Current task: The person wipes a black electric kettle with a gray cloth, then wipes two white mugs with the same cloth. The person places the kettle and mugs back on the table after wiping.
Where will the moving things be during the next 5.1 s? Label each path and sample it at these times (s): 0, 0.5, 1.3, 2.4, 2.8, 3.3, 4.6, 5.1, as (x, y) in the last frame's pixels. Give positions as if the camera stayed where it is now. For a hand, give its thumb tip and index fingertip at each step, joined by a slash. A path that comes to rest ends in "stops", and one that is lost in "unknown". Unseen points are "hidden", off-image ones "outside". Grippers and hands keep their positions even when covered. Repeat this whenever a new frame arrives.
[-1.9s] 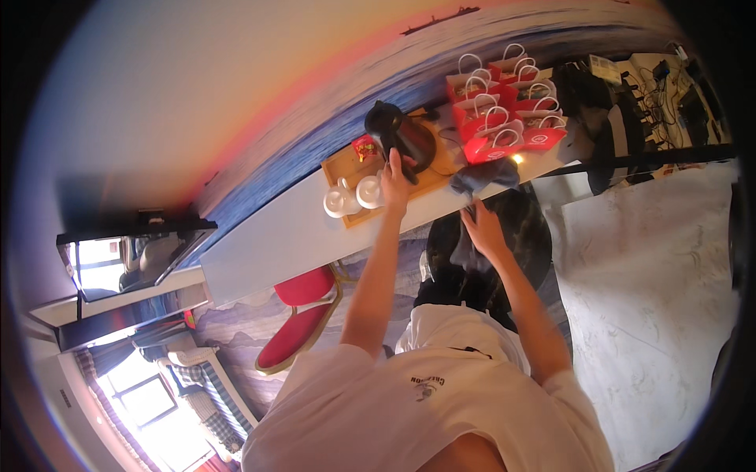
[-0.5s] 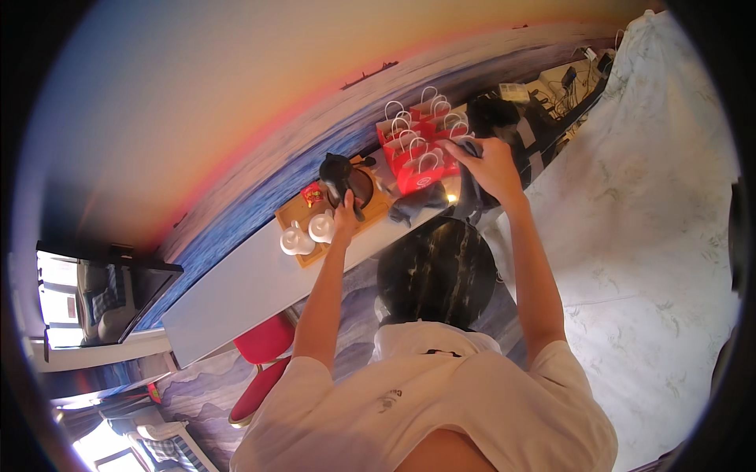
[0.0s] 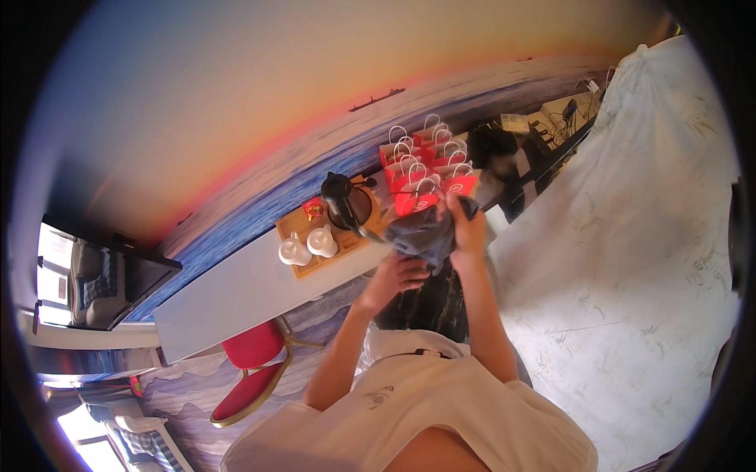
gray cloth: (423, 234) (431, 256) (412, 270) (352, 301) (319, 309) (303, 315) (280, 354) (234, 404)
thin black cable: hidden (403, 201) (326, 283) (320, 282) (288, 285) (255, 286) (232, 328) (199, 375)
left hand: (393, 246)/(409, 241) (425, 181)/(427, 179) (372, 256)/(380, 260) (334, 290)/(331, 264) (300, 288)/(304, 298) (262, 280)/(280, 281) (212, 315)/(219, 298) (173, 346)/(180, 349)
right hand: (448, 194)/(442, 198) (441, 225)/(437, 227) (398, 272)/(406, 257) (332, 293)/(331, 274) (300, 296)/(301, 278) (281, 291)/(275, 278) (259, 341)/(257, 332) (215, 386)/(214, 379)

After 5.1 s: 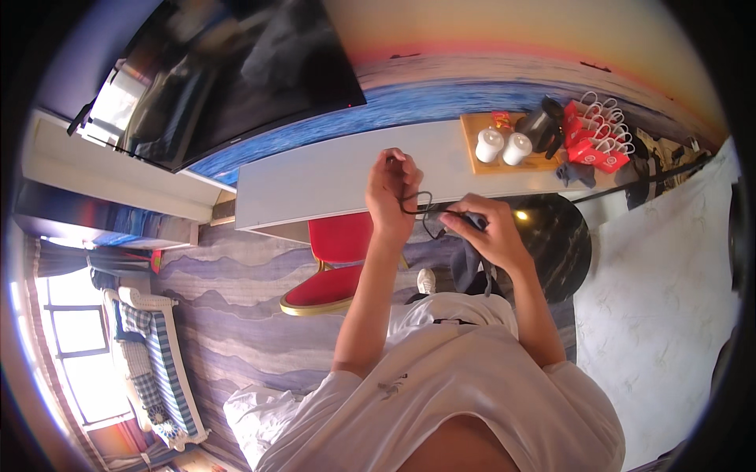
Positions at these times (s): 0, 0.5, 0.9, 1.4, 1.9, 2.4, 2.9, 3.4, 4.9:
gray cloth: (468, 251) (491, 233) (510, 217) (486, 228) (503, 192) (465, 172) (455, 165) (465, 173) (548, 177)
thin black cable: (417, 203) (456, 194) (471, 180) (464, 155) (451, 161) (440, 148) (428, 151) (424, 149) (499, 144)
left hand: (384, 154)/(403, 159) (441, 173)/(469, 194) (465, 153)/(482, 162) (454, 119)/(467, 135) (435, 126)/(445, 128) (448, 146)/(455, 157) (422, 140)/(437, 150) (417, 134)/(433, 136) (482, 100)/(512, 120)
right hand: (447, 221)/(448, 212) (470, 184)/(472, 175) (495, 178)/(498, 167) (489, 174)/(480, 182) (520, 135)/(500, 143) (485, 109)/(465, 130) (478, 94)/(456, 115) (463, 108)/(446, 118) (520, 155)/(526, 144)

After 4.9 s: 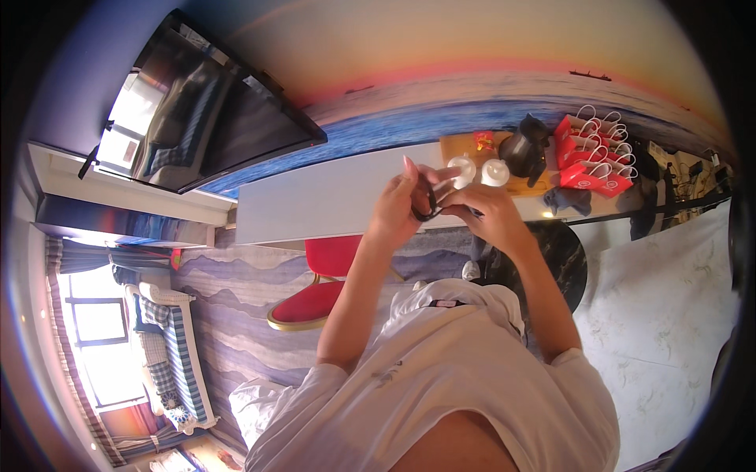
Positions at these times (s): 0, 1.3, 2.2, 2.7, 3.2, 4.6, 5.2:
gray cloth: (478, 240) (459, 267) (477, 259) (495, 173) (489, 174) (513, 243) (522, 261)
thin black cable: (425, 201) (413, 235) (461, 213) (474, 140) (461, 152) stops
left hand: (402, 155)/(439, 173) (405, 230)/(431, 224) (456, 211)/(459, 201) (416, 209)/(427, 212) (416, 257)/(423, 258) (467, 193)/(456, 160) (426, 156)/(422, 133)
right hand: (447, 214)/(451, 202) (429, 238)/(428, 224) (472, 212)/(470, 208) (481, 137)/(481, 137) (473, 135)/(478, 136) (537, 238)/(531, 234) (544, 253)/(536, 248)

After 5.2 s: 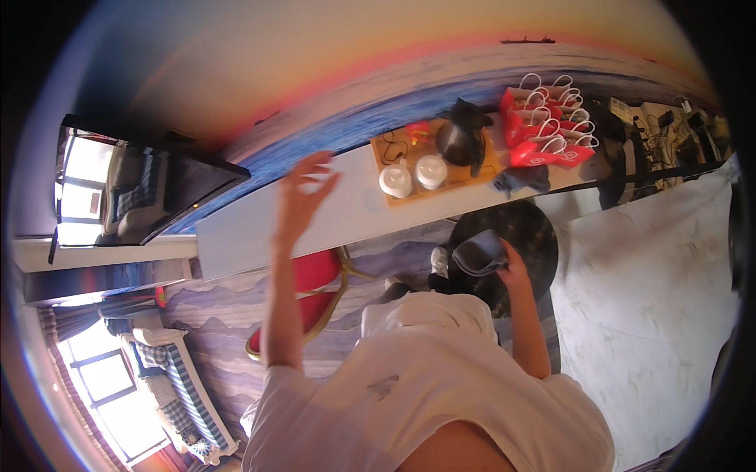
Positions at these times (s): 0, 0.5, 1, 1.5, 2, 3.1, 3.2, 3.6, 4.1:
gray cloth: (480, 253) (459, 234) (437, 252) (433, 259) (372, 282) (347, 315) (350, 313) (347, 330) (354, 300)
red chair with gold frame: (307, 295) (307, 295) (307, 295) (307, 295) (289, 304) (287, 318) (287, 325) (322, 359) (338, 369)
right hand: (502, 241)/(493, 237) (481, 220)/(472, 216) (460, 241)/(450, 237) (460, 261)/(448, 257) (385, 280)/(385, 276) (320, 287)/(326, 294) (323, 285)/(328, 292) (313, 304)/(320, 309) (351, 280)/(355, 287)

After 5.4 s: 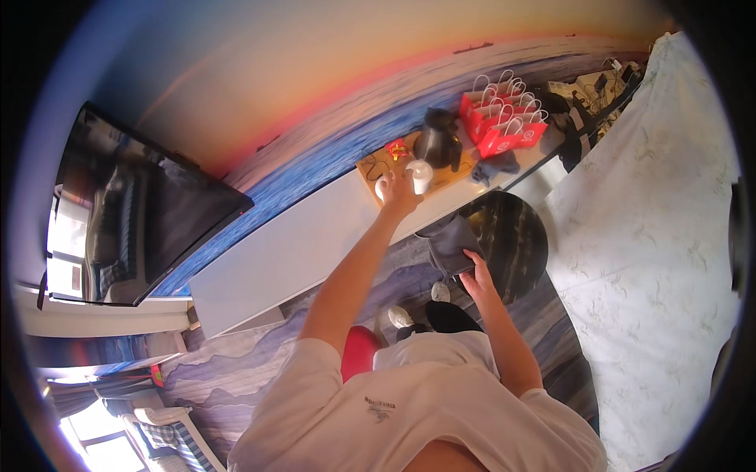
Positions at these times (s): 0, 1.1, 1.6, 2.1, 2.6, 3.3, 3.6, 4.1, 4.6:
gray cloth: (452, 245) (463, 254) (444, 246) (442, 311) (432, 293) (425, 303) (422, 294) (377, 251) (342, 264)
white mug: (419, 178) (433, 175) (454, 215) (420, 299) (332, 247) (354, 222) stops
white mug lid: (419, 172) (429, 168) (446, 204) (409, 269) (331, 232) (354, 216) (356, 214) (332, 245) (315, 272)
left hand: (418, 199)/(412, 171) (432, 185)/(432, 161) (442, 221)/(453, 188) (408, 285)/(427, 243) (340, 243)/(335, 219) (360, 229)/(358, 210) (370, 234)/(363, 207) (346, 243)/(333, 222) (328, 280)/(310, 235)
right hand: (467, 250)/(466, 245) (479, 253)/(474, 250) (463, 210)/(442, 195) (424, 260)/(413, 229) (443, 277)/(431, 275) (437, 290)/(430, 290) (434, 277)/(427, 278) (385, 249)/(379, 243) (345, 272)/(330, 261)

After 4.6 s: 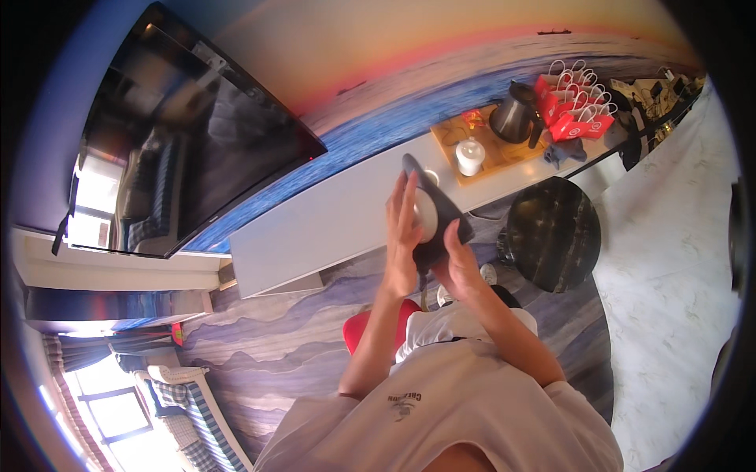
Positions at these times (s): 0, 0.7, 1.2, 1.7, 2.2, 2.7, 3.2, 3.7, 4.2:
gray cloth: (439, 215) (447, 220) (473, 174) (520, 157) (532, 152) (588, 159) (539, 219) (465, 248) (485, 286)
white mug lid: (422, 215) (417, 234) (483, 200) (573, 209) (605, 192) (640, 208) (546, 279) (429, 289) (474, 328)
left hand: (429, 229)/(413, 176) (424, 242)/(399, 224) (493, 231)/(485, 180) (589, 215)/(560, 163) (613, 187)/(587, 136) (655, 227)/(614, 140) (558, 313)/(513, 198) (436, 317)/(401, 220) (470, 341)/(415, 245)
right hand: (446, 223)/(423, 212) (434, 241)/(435, 235) (505, 198)/(474, 186) (572, 182)/(524, 177) (606, 172)/(548, 157) (624, 205)/(551, 179) (548, 293)/(509, 230) (461, 324)/(445, 269) (511, 344)/(461, 257)

